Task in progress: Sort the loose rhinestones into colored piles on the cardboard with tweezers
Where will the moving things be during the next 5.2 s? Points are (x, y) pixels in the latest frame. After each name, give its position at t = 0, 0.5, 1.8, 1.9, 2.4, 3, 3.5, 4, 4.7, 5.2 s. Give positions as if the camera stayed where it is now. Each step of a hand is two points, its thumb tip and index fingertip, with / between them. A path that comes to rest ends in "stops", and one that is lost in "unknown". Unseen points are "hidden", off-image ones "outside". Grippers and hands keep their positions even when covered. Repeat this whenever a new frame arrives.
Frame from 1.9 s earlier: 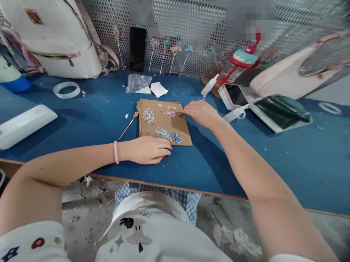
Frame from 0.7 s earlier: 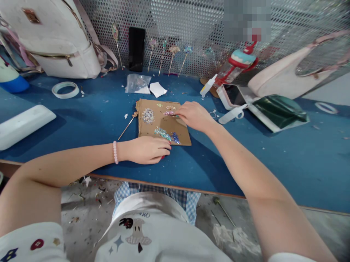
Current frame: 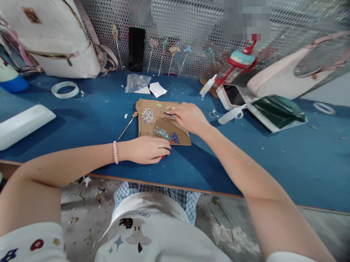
metal tweezers: (171, 114) (166, 114) (171, 108) (171, 108) (171, 108) hidden hidden (174, 109) (193, 130) (190, 131)
right hand: (175, 114)/(168, 115) (170, 116)/(163, 117) (175, 108)/(172, 111) (174, 109)/(173, 111) (176, 109)/(173, 111) (174, 108)/(171, 112) (174, 109)/(172, 112) (178, 109)/(173, 111) (188, 134)/(195, 134) (187, 133)/(191, 135)

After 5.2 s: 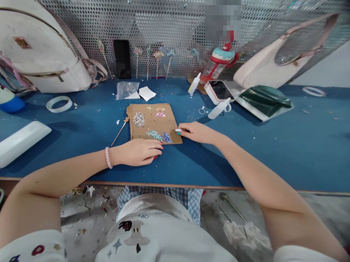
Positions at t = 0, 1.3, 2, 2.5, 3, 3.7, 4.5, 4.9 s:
metal tweezers: (181, 130) (175, 124) (182, 128) (177, 138) (164, 154) (178, 141) stops
gold hairpin with ornate head: hidden hidden hidden hidden (140, 149) (152, 158) stops
left hand: (156, 157)/(161, 156) (156, 158)/(161, 157) (156, 158)/(161, 157) (157, 158)/(162, 157) (161, 155)/(153, 155) (158, 150)/(153, 152) stops
right hand: (178, 133)/(182, 134) (177, 127)/(168, 127) (179, 130)/(182, 127) (177, 139)/(178, 144) (164, 156)/(168, 155) (184, 142)/(189, 146) (184, 141)/(189, 146) (184, 139)/(189, 144)

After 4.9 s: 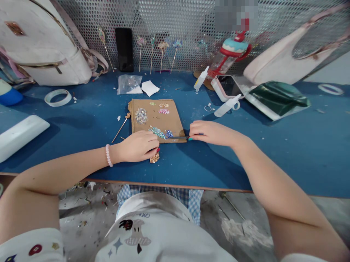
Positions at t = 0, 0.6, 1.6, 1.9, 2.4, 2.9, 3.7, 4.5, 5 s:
metal tweezers: (180, 138) (180, 126) (179, 134) (179, 130) (176, 133) (178, 133) (184, 140) stops
pile of dark blue rhinestones: (169, 134) (169, 130) (170, 127) stops
right hand: (188, 137)/(192, 142) (187, 128)/(190, 133) (185, 136)/(193, 141) (186, 132)/(192, 137) (183, 135)/(190, 141) (185, 135)/(193, 140) (190, 140)/(198, 145) stops

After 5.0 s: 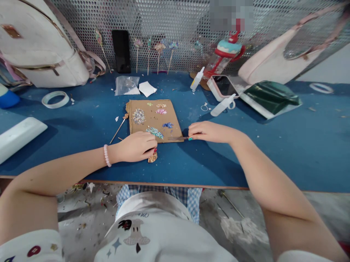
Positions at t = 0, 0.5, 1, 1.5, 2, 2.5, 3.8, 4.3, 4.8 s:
metal tweezers: (180, 138) (182, 136) (183, 135) (183, 129) (183, 135) (181, 131) (174, 135) (175, 133) (174, 138)
right hand: (188, 138)/(194, 143) (188, 136)/(195, 141) (189, 136)/(197, 140) (188, 131)/(193, 136) (189, 136)/(197, 140) (187, 133)/(193, 137) (181, 136)/(188, 141) (181, 135)/(189, 140) (182, 140)/(191, 143)

